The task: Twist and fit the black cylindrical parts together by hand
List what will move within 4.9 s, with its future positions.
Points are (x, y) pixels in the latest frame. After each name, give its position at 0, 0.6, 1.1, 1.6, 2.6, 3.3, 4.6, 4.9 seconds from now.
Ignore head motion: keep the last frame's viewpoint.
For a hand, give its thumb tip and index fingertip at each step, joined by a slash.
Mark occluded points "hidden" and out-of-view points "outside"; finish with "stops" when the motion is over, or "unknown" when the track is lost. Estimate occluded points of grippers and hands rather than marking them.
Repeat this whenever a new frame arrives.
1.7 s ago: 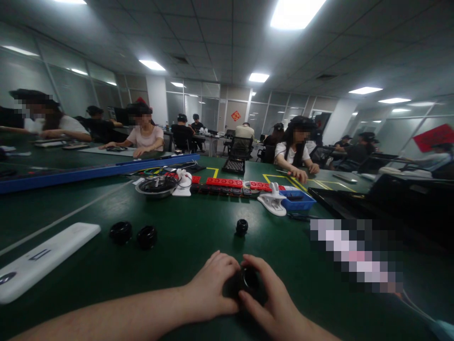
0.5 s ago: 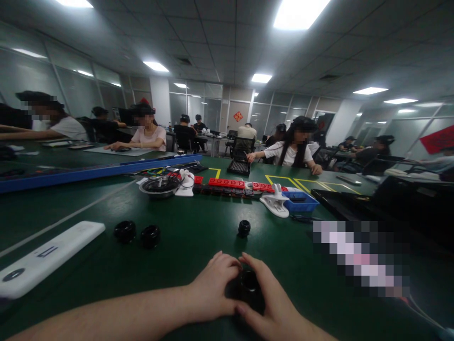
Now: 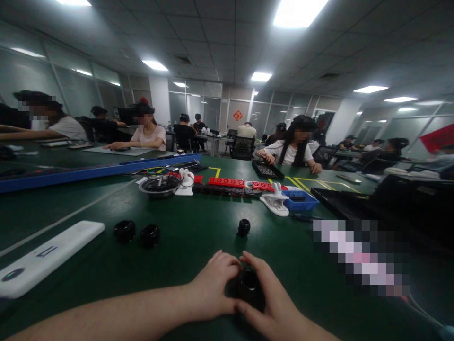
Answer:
wide black cylindrical ring: (234, 285) (235, 285) (235, 286) (236, 285) (165, 291) (108, 257) (101, 249) (102, 249)
black cylindrical part with shiny rim: (248, 284) (251, 283) (251, 283) (253, 282) (259, 271) (254, 273) hidden hidden
left hand: (245, 313)/(248, 280) (245, 310)/(248, 282) (246, 311)/(250, 281) (241, 305)/(248, 282) (166, 310)/(170, 282) (122, 256)/(100, 237) (111, 242)/(99, 228) (127, 244)/(108, 239)
right hand: (246, 303)/(245, 257) (247, 302)/(246, 255) (249, 304)/(245, 258) (253, 297)/(249, 259) (254, 276)/(250, 258) (250, 283)/(253, 253) (243, 329)/(233, 288) (245, 316)/(236, 283)

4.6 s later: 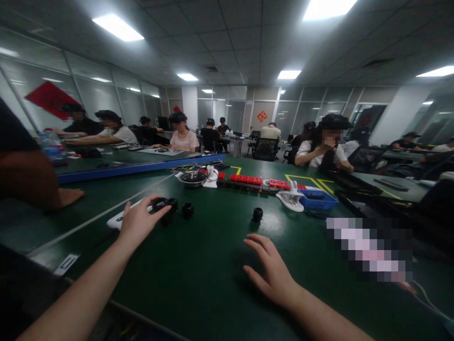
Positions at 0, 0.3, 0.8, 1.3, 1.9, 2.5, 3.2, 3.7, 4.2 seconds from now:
small black cylindrical barrel: (258, 215) (258, 215) (258, 215) (258, 215) (254, 247) (253, 255) stops
left hand: (170, 206)/(162, 198) (177, 210)/(165, 207) (173, 215)/(162, 211) (255, 224)/(248, 210) (262, 258)/(260, 244) (257, 268)/(258, 256) (256, 267)/(257, 254) stops
right hand: (249, 267)/(244, 241) (251, 261)/(246, 240) (252, 259)/(246, 242) (259, 252)/(253, 236) (268, 242)/(270, 223) (256, 258)/(256, 230) (258, 259)/(251, 235) stops

